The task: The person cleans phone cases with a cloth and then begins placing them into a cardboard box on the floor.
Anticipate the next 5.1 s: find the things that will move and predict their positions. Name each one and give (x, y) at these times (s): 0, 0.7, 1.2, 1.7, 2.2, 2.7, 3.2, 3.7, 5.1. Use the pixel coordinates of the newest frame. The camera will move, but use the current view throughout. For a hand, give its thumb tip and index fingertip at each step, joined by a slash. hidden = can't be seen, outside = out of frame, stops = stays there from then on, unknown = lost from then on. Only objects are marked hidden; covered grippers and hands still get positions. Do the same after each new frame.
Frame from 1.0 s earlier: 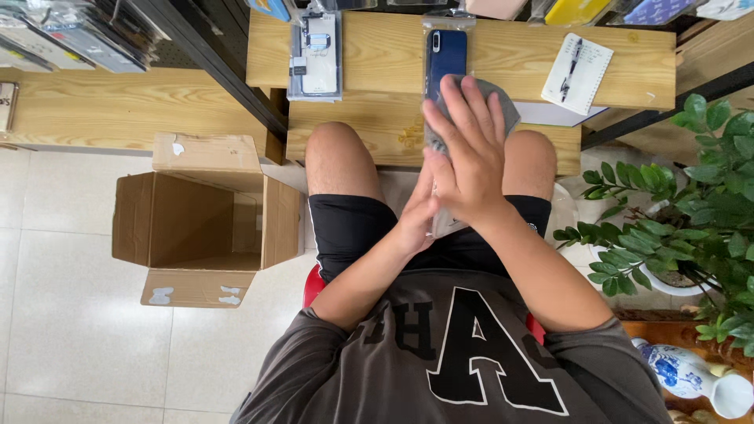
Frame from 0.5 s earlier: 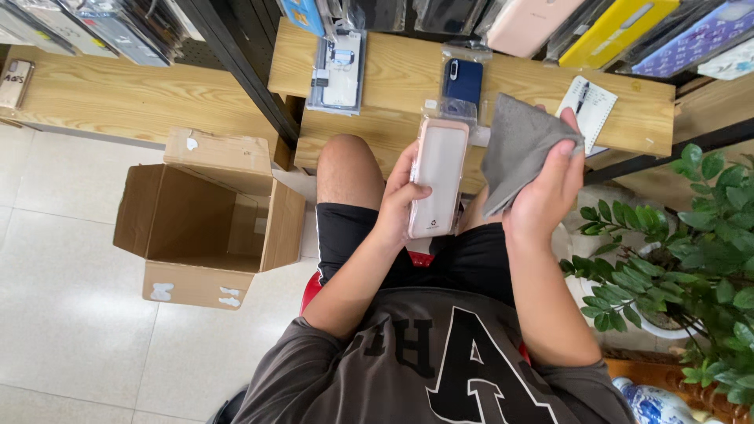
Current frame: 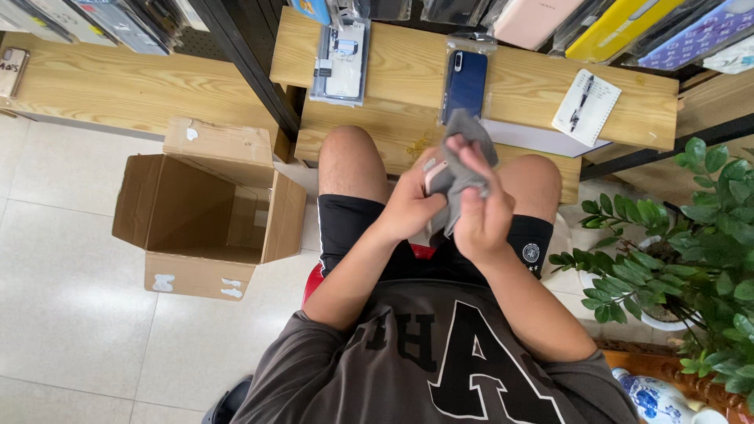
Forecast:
gray cleaning cloth: (463, 165) (494, 166) (476, 179) (465, 209) (477, 178) (441, 185) (507, 153) (455, 196) (457, 222)
pink phone case in plastic wrapper: (434, 191) (445, 195) (443, 206) (415, 174) (418, 174) (438, 166) (422, 184) (448, 139) (493, 149)
left hand: (443, 206)/(455, 157) (446, 197)/(463, 158) (457, 211)/(471, 190) (401, 145)/(372, 118) (402, 154)/(433, 151) (396, 150)/(459, 148) (388, 170)/(433, 156) (438, 178)/(429, 113) (458, 132)/(463, 137)
right hand: (467, 197)/(460, 157) (532, 154)/(525, 136) (477, 178)/(456, 152) (487, 185)/(462, 183) (514, 170)/(487, 144) (404, 235)/(395, 200) (551, 144)/(527, 135) (478, 175)/(464, 181) (463, 173)/(476, 152)

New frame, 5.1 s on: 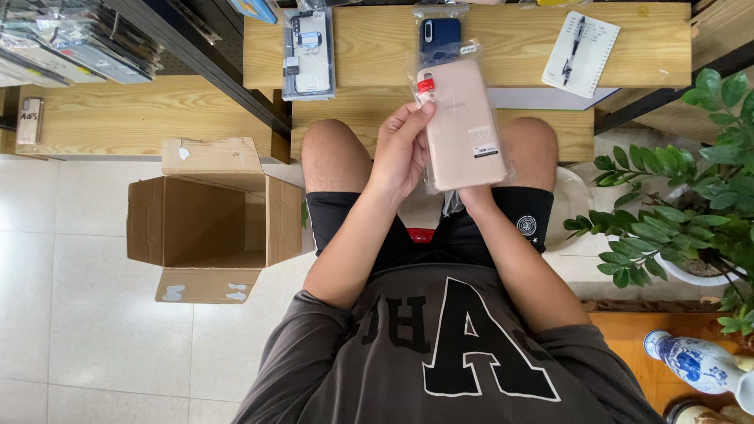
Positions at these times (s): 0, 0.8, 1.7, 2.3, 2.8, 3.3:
gray cleaning cloth: (452, 201) (442, 178) (430, 178) (428, 179) (432, 181) (446, 168)
pink phone case in plastic wrapper: (461, 124) (417, 96) (445, 54) (439, 58) stops
clear blue-edged phone case in wrapper: (311, 53) (311, 53) (311, 53) (305, 47) (306, 63) (372, 122)
left hand: (427, 111)/(435, 115) (403, 99)/(399, 90) (433, 40)/(415, 31) (338, 84)/(286, 46) (335, 107)/(289, 68) (398, 175)/(354, 106)
right hand: (451, 149)/(462, 126) (452, 155)/(442, 162) (443, 158)/(444, 179) (438, 157)/(448, 177) (445, 155)/(443, 171) (474, 147)/(459, 143)

